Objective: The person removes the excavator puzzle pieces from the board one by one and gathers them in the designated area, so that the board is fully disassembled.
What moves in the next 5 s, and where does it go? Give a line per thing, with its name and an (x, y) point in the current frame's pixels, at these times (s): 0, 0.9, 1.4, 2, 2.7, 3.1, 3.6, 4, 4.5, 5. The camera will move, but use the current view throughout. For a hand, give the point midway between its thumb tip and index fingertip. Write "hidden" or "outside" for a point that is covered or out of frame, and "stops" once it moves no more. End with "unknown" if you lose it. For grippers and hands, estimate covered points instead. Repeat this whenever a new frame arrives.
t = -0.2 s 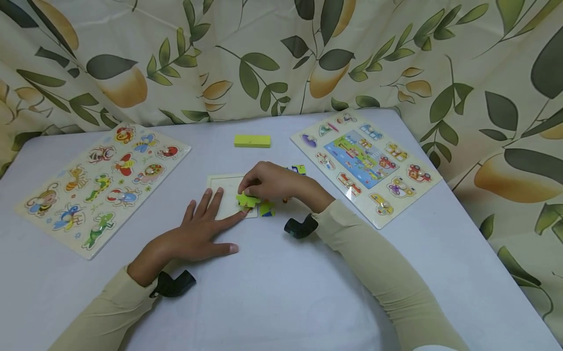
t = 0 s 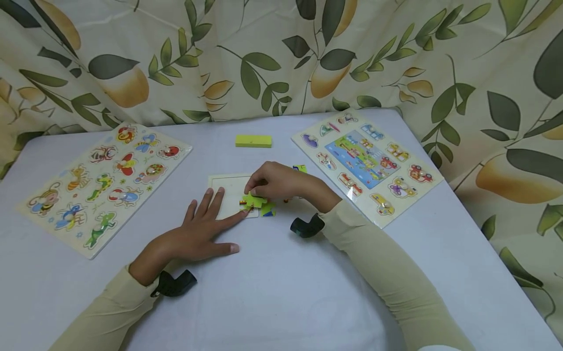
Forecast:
lime green jigsaw piece: (253, 202) (281, 205) (288, 210) stops
right hand: (260, 194) (285, 197) (291, 201) (290, 202) (288, 201) (271, 198) (256, 198) stops

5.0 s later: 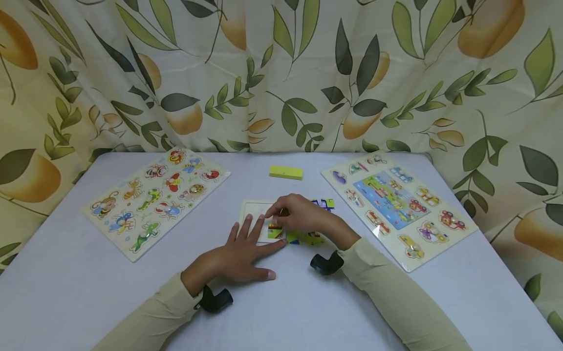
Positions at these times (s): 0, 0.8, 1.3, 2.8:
green jigsaw piece with red and yellow print: (275, 231) (275, 232) (288, 225) (328, 233)
right hand: (280, 221) (282, 228) (295, 217) (337, 229)

